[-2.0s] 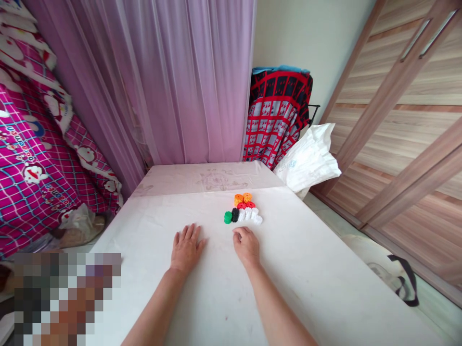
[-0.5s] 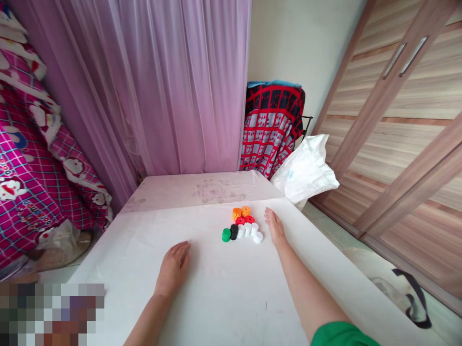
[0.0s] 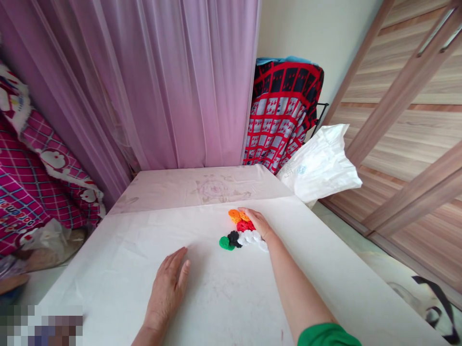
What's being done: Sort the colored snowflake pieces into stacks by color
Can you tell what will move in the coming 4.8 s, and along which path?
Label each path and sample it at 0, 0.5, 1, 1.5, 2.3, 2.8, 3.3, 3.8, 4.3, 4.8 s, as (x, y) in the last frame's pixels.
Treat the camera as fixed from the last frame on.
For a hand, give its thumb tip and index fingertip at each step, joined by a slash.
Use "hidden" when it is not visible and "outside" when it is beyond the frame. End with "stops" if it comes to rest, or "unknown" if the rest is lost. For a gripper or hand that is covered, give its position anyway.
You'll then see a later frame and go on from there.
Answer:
pile of colored snowflake pieces: (242, 231) (208, 247) (203, 258) (207, 267) (216, 269) (206, 271) (195, 276) (196, 262) (204, 265) (203, 265)
left hand: (187, 263)/(186, 251) (187, 259)/(183, 241) (186, 261)/(184, 245) (193, 323)/(187, 272) (208, 267)/(203, 242) (202, 292)/(189, 256) (187, 325)/(179, 277) (216, 314)/(222, 285) (197, 278)/(206, 267) (191, 265)/(181, 241)
right hand: (244, 211)/(237, 211) (197, 246)/(193, 233) (204, 275)/(197, 258) (197, 220)/(198, 210) (243, 268)/(244, 253) (216, 241)/(217, 231) (207, 284)/(200, 267) (219, 255)/(210, 235) (237, 244)/(235, 236) (210, 241)/(211, 229)

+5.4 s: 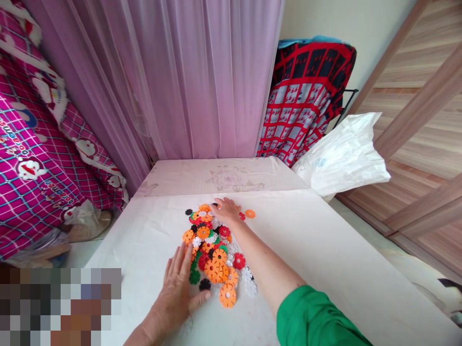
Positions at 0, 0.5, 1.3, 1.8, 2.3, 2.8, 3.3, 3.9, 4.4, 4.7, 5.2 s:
pile of colored snowflake pieces: (214, 252) (216, 246) (209, 244) (215, 224) (216, 228) (217, 227) (218, 231) (221, 231) (219, 232) (218, 228) (218, 228)
orange snowflake piece: hidden hidden hidden hidden hidden hidden hidden hidden hidden (218, 253) (205, 277)
left hand: (205, 287)/(189, 246) (217, 246)/(211, 225) (202, 307)/(198, 252) (227, 237)/(216, 215) (186, 247)/(168, 231) (212, 270)/(208, 246) (213, 276)/(216, 260) (219, 256)/(210, 234) (201, 253)/(201, 236) (186, 258)/(184, 243) (183, 261)/(189, 247)
right hand: (210, 206)/(212, 203) (210, 218)/(207, 211) (233, 232)/(229, 220) (227, 271)/(231, 242) (222, 270)/(225, 239) (244, 257)/(240, 244) (241, 267)/(233, 260) (240, 266)/(233, 260) (220, 260)/(224, 248) (216, 256)/(221, 249) (215, 266)/(210, 265)

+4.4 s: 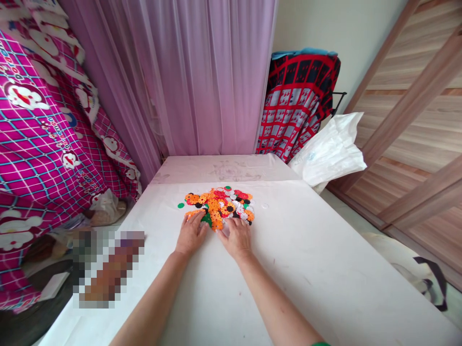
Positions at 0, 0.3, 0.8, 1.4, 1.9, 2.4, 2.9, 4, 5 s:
orange snowflake piece: hidden (218, 223) (207, 237) (207, 237) (207, 232) (209, 225) (209, 225) hidden hidden
orange snowflake piece: hidden hidden hidden hidden hidden hidden (228, 216) (221, 230) (221, 231)
left hand: (205, 222)/(205, 212) (193, 226)/(191, 216) (191, 228)/(195, 220) (210, 249)/(207, 231) (206, 241)/(206, 227) (210, 241)/(210, 232) (218, 234)/(216, 226) (210, 235)/(216, 229) (210, 235)/(216, 229)
right hand: (220, 227)/(224, 220) (216, 226)/(221, 222) (216, 231)/(212, 231) (214, 223)/(216, 214) (219, 219)/(218, 219) (216, 224)/(218, 216) (226, 220)/(228, 213) (220, 234)/(220, 226) (218, 235)/(220, 227)

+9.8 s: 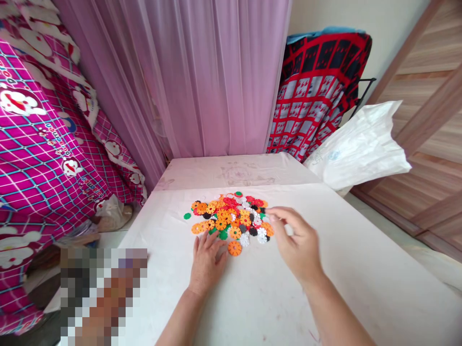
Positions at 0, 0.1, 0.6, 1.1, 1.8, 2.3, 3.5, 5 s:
left hand: (222, 253)/(226, 246) (222, 253)/(226, 245) (222, 254)/(226, 245) (235, 257)/(231, 242) (232, 257)/(230, 244) (235, 257)/(232, 243) (227, 258)/(228, 248) (223, 258)/(228, 246)
right hand: (263, 220)/(258, 218) (258, 225)/(253, 225) (251, 239)/(246, 238) (234, 236)/(230, 230) (237, 237)/(235, 238) (237, 239)/(234, 233) (237, 254)/(234, 245) (238, 256)/(229, 245)

